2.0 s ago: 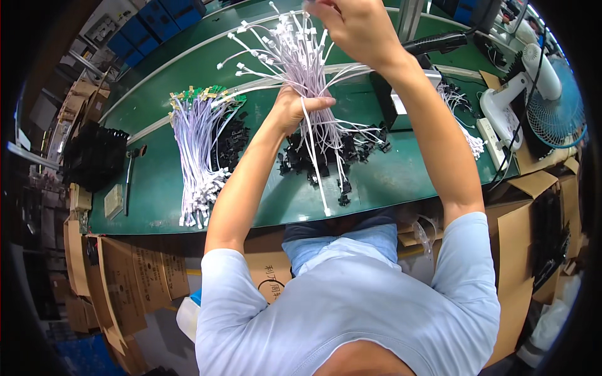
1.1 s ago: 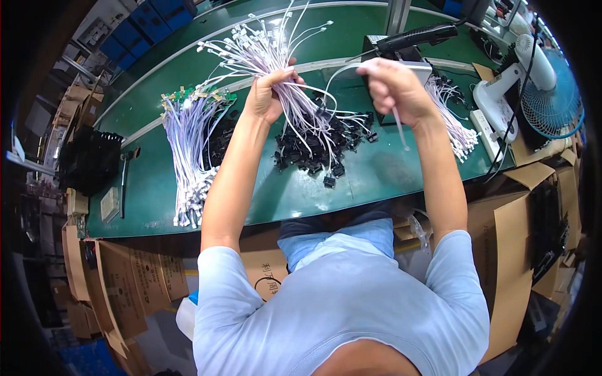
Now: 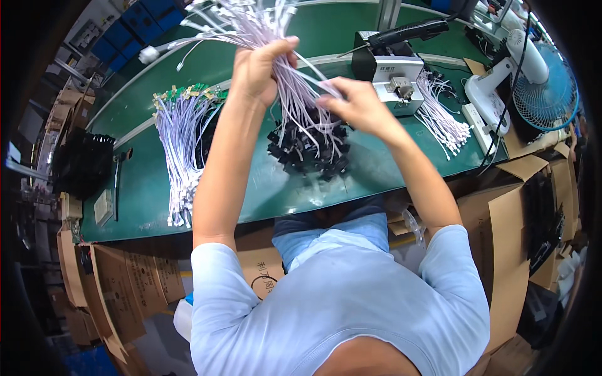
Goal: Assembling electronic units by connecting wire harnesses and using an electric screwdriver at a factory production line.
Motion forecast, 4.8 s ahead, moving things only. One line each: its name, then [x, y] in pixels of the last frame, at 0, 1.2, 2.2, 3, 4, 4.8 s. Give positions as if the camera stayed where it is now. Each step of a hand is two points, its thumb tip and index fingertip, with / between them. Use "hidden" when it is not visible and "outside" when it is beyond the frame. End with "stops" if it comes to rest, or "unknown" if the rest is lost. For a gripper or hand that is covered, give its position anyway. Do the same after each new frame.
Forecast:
bundle of white wires with black and white connectors: [287, 81] [298, 82] [315, 90] [307, 72] [337, 78] [336, 80]
left hand: [298, 43]/[294, 43] [313, 71]/[301, 45] [333, 54]/[311, 32] [321, 105]/[317, 78] [350, 84]/[345, 65] [342, 75]/[341, 59]
right hand: [318, 103]/[320, 93] [334, 121]/[331, 57] [302, 85]/[295, 74] [290, 74]/[284, 60] [332, 67]/[338, 61] [342, 57]/[348, 68]

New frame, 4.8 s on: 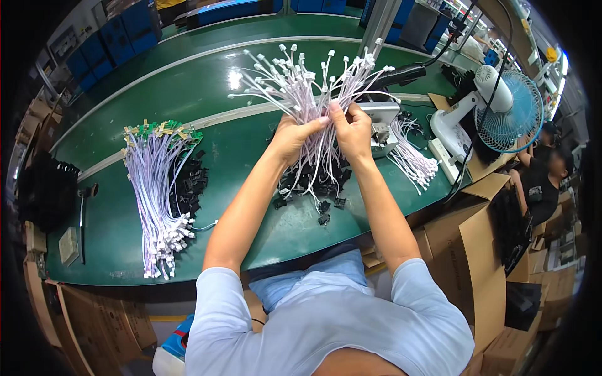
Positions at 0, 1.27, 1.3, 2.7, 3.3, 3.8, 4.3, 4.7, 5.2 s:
bundle of white wires with black and white connectors: [320, 127] [302, 131] [303, 131] [302, 129] [314, 132] [313, 130] [313, 137] [314, 119] [281, 139]
left hand: [327, 123]/[325, 106] [311, 110]/[294, 93] [313, 114]/[300, 95] [294, 90]/[300, 90] [308, 116]/[284, 90] [291, 170]/[284, 137] [291, 144]/[265, 80] [338, 130]/[320, 82] [286, 124]/[293, 96]
right hand: [329, 105]/[332, 116] [314, 95]/[305, 86] [314, 95]/[307, 83] [295, 118]/[285, 96] [302, 104]/[295, 92] [307, 107]/[300, 93] [301, 109]/[296, 95] [290, 100]/[290, 69] [309, 198]/[311, 174]

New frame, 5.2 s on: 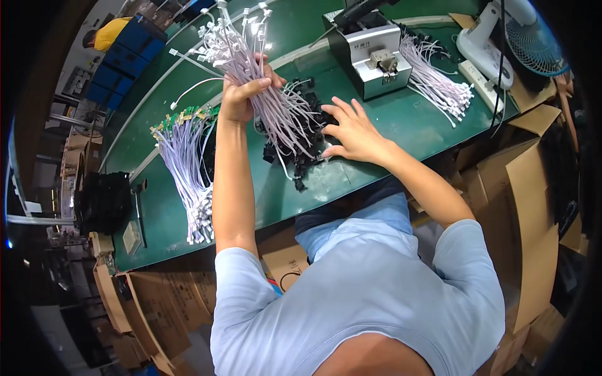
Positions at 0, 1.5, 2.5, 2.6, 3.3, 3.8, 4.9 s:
bundle of white wires with black and white connectors: [266, 98] [272, 103] [284, 97] [282, 95] [283, 96] [289, 88] [293, 80]
left hand: [264, 82]/[266, 54] [262, 89]/[262, 70] [244, 81]/[277, 60] [231, 93]/[278, 59] [300, 84]/[288, 56] [307, 84]/[293, 47] [314, 68]/[304, 50]
right hand: [325, 146]/[321, 121] [272, 96]/[266, 82] [281, 84]/[287, 65] [282, 81]/[289, 64] [266, 64]/[270, 41] [267, 86]/[255, 36] [311, 125]/[299, 95]

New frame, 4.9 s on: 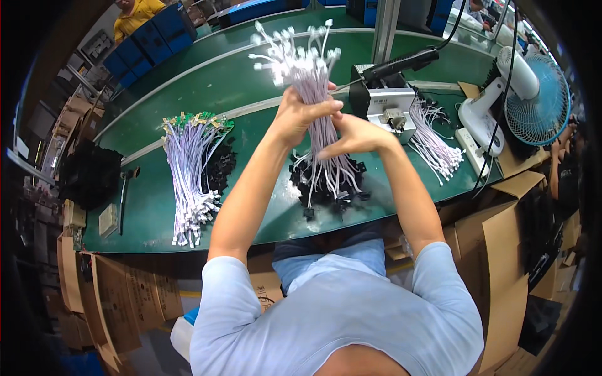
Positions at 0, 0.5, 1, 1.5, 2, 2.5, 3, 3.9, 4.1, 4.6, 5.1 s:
bundle of white wires with black and white connectors: [318, 115] [333, 120] [332, 124] [327, 126] [326, 121] [325, 119] [322, 123] [320, 114] [317, 111] [317, 128] [291, 110]
left hand: [342, 109]/[334, 91] [355, 117]/[340, 80] [346, 116]/[338, 96] [328, 116]/[334, 97] [324, 99]/[331, 89] [321, 76]/[321, 77] [314, 87]/[318, 81] [333, 137]/[327, 92] [335, 103]/[332, 91] [336, 122]/[330, 108] [313, 91]/[300, 86]
right hand: [323, 158]/[316, 128] [332, 82]/[351, 40] [348, 106]/[374, 87] [336, 106]/[332, 99] [327, 107]/[326, 87] [336, 98]/[328, 68] [323, 97]/[312, 83] [293, 87]/[289, 67] [300, 82]/[301, 48] [315, 164]/[327, 119] [331, 162]/[349, 140]

